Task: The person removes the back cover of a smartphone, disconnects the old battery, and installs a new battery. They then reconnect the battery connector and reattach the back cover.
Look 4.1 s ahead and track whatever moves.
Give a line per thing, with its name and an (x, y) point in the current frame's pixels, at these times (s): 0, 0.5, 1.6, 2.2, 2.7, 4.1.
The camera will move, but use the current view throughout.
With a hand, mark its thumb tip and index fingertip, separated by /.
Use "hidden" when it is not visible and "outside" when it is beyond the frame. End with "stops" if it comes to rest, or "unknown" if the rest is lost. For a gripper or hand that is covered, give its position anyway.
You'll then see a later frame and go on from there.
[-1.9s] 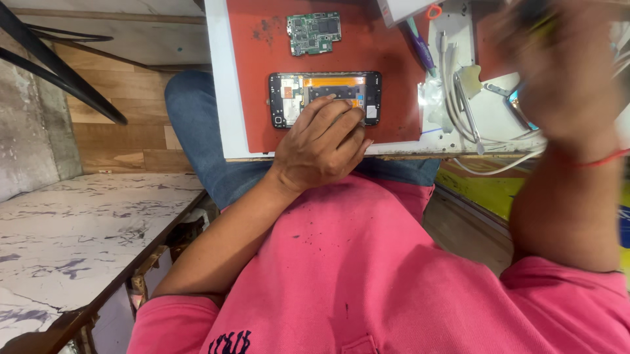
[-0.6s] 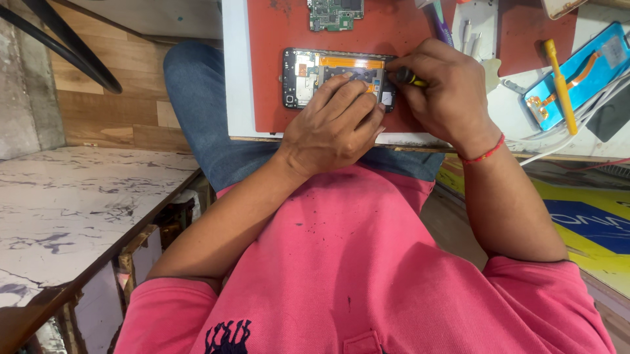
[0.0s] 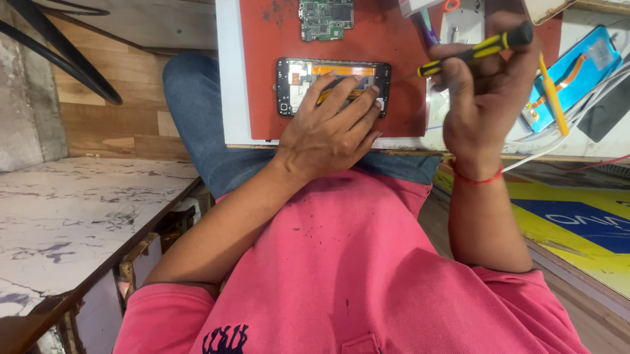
black and yellow screwdriver: (472, 52) (446, 62) (426, 58) (400, 72) (427, 71) (481, 104)
left hand: (376, 129)/(374, 104) (378, 131)/(374, 104) (375, 134)/(371, 104) (373, 140)/(372, 108) (374, 136)/(373, 105) (264, 74)/(259, 55)
right hand: (448, 60)/(486, 40) (415, 69)/(490, 55) (401, 70)/(440, 56) (400, 58)/(428, 41) (392, 66)/(418, 38) (387, 111)/(400, 65)

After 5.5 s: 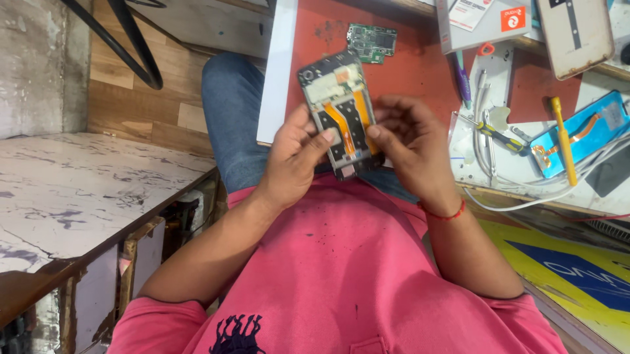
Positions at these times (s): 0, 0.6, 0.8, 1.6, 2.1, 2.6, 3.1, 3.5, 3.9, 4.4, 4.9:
opened black smartphone: (341, 115) (370, 150) (369, 147) (366, 143) (322, 131) (311, 115) (378, 96) (364, 98) (374, 108) (387, 103) (433, 98)
left hand: (333, 130)/(339, 103) (356, 162)/(369, 139) (355, 161)/(365, 140) (357, 165)/(366, 144) (316, 143)/(319, 118) (298, 136)/(297, 104) (357, 114)/(354, 89) (349, 117)/(344, 90) (335, 146)/(341, 120) (316, 158)/(325, 152) (384, 85)/(379, 53)
right hand: (372, 127)/(379, 96) (359, 140)/(378, 86) (371, 136)/(400, 106) (369, 148)/(374, 139) (377, 108)/(389, 81) (377, 136)/(380, 124) (427, 136)/(442, 110) (397, 130)/(400, 99) (415, 112)/(419, 90) (429, 99)/(455, 86) (484, 23)/(462, 32)

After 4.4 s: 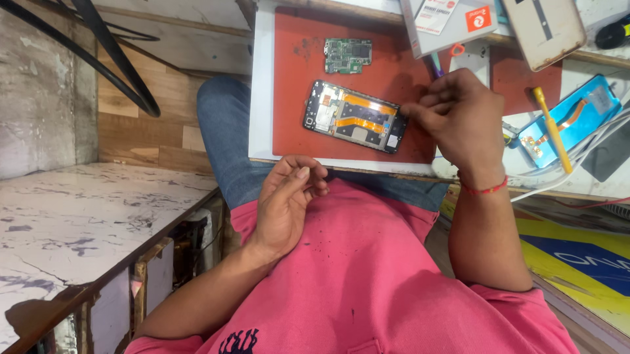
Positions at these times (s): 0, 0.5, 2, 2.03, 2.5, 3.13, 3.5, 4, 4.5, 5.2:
opened black smartphone: (354, 117) (386, 112) stops
white and orange battery box: (449, 24) (445, 21) (325, 152) (324, 152) (339, 163) (311, 143) (309, 137) (315, 150) (308, 196) (301, 194)
grey plastic inner tray: hidden hidden hidden hidden (368, 181) (371, 145) (366, 120) (395, 127) (401, 118) (376, 110)
cream paper battery envelope: hidden hidden hidden hidden hidden hidden hidden hidden (405, 137) (406, 164)
left hand: (302, 172)/(311, 165) (355, 99)/(345, 70) (345, 164)/(368, 120) (349, 166)/(367, 123) (373, 187)/(361, 130) (341, 144)/(342, 115) (336, 145)/(343, 102) (333, 187)/(339, 109) (288, 211)/(340, 189) (294, 203)/(340, 169)
right hand: (407, 105)/(430, 90) (446, 31)/(428, 39) (381, 169)/(394, 141) (379, 171)/(390, 140) (382, 178)/(376, 154) (377, 151)/(387, 145) (367, 143)/(374, 133) (435, 115)/(442, 112) (448, 117)/(493, 95) (420, 168)/(435, 156)

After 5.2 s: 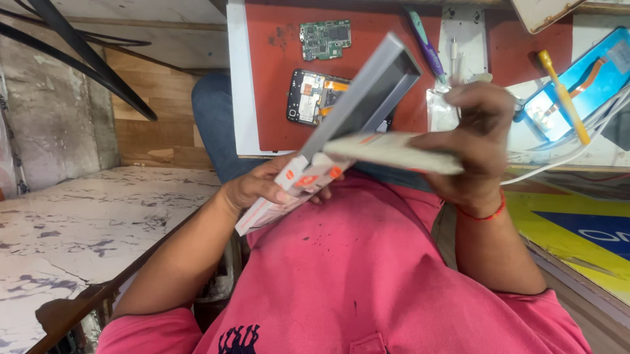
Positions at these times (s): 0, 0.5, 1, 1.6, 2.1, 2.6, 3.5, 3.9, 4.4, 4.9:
opened black smartphone: (320, 98) (320, 98) (320, 98) (320, 98) (320, 98) (320, 98) (291, 112) (306, 114) stops
white and orange battery box: (290, 189) (241, 66) hidden hidden hidden hidden hidden hidden hidden hidden
grey plastic inner tray: (362, 96) (265, 36) hidden hidden hidden hidden hidden hidden hidden hidden
cream paper battery envelope: (394, 152) (471, 94) (416, 92) (344, 121) (318, 57) hidden hidden hidden hidden hidden
phone battery with white label: hidden hidden hidden hidden (473, 77) (425, 102) (357, 112) (353, 113) (345, 113) (347, 113)
left hand: (281, 198)/(331, 161) outside (309, 36)/outside (317, 133)/(331, 127) (297, 59)/(309, 52) (301, 28)/(295, 24) (309, 136)/(303, 117) (313, 133)/(309, 119) (315, 131)/(305, 123) (315, 134)/(306, 126)
right hand: (409, 156)/(422, 142) (510, 103)/(535, 74) (454, 108)/(472, 90) (385, 139)/(384, 126) (487, 89)/(493, 97) (425, 116)/(431, 91) (367, 112)/(366, 97) (363, 112)/(363, 96) (350, 112)/(354, 89) (352, 117)/(358, 87)

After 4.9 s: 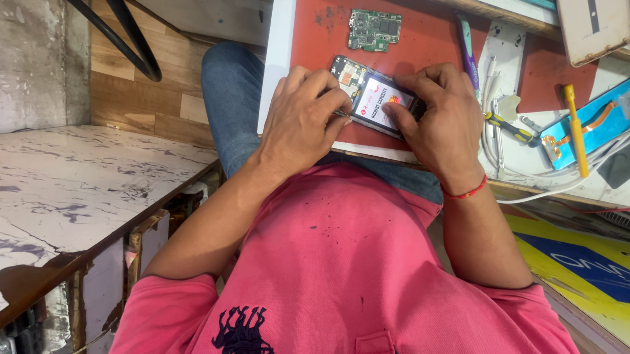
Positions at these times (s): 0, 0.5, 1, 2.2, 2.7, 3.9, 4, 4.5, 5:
opened black smartphone: (374, 98) (373, 98) (384, 104) (374, 162) (366, 140) (380, 160) (382, 162) (386, 164) (364, 142)
phone battery with white label: (384, 105) (384, 106) (395, 119) (371, 177) (371, 158) (377, 176) (379, 177) (383, 177) (437, 166)
left hand: (350, 121)/(344, 111) (347, 122)/(337, 96) (344, 124)/(312, 70) (361, 169)/(366, 156) (356, 153)/(361, 128) (349, 172)/(382, 143) (350, 173)/(383, 145) (368, 156)/(387, 146) (353, 145)/(364, 128)
right hand: (388, 110)/(402, 81) (386, 127)/(411, 76) (387, 133)/(399, 107) (383, 166)/(389, 143) (375, 167)/(403, 139) (358, 190)/(395, 150) (356, 192)/(397, 149) (352, 183)/(398, 153) (446, 161)/(467, 148)

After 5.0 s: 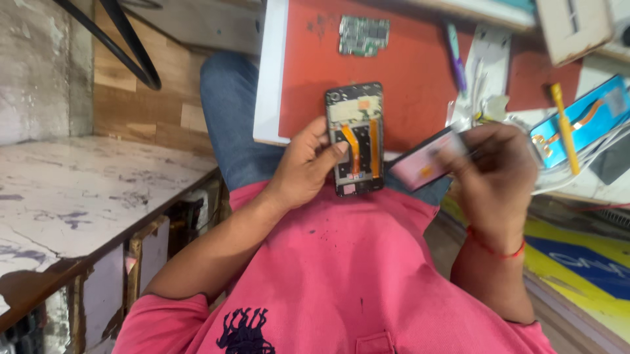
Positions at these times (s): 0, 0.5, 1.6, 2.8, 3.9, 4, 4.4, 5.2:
opened black smartphone: (355, 139) (342, 117) (359, 120) (369, 107) (337, 103) (336, 103) (328, 106) (351, 112)
phone battery with white label: (427, 159) (418, 113) (429, 96) (429, 96) (434, 94) (436, 90) (444, 95) (356, 133)
left hand: (345, 143)/(355, 125) (307, 92)/(375, 88) (322, 90)/(387, 92) (346, 109)/(381, 87) (291, 74)/(366, 62) (290, 73)/(364, 62) (283, 80)/(351, 63) (309, 86)/(375, 75)
right hand: (437, 155)/(457, 141) (417, 120)/(431, 115) (370, 168)/(366, 156) (380, 132)/(364, 117) (405, 107)/(459, 71) (407, 106)/(462, 66) (422, 115)/(482, 72) (361, 139)/(371, 120)

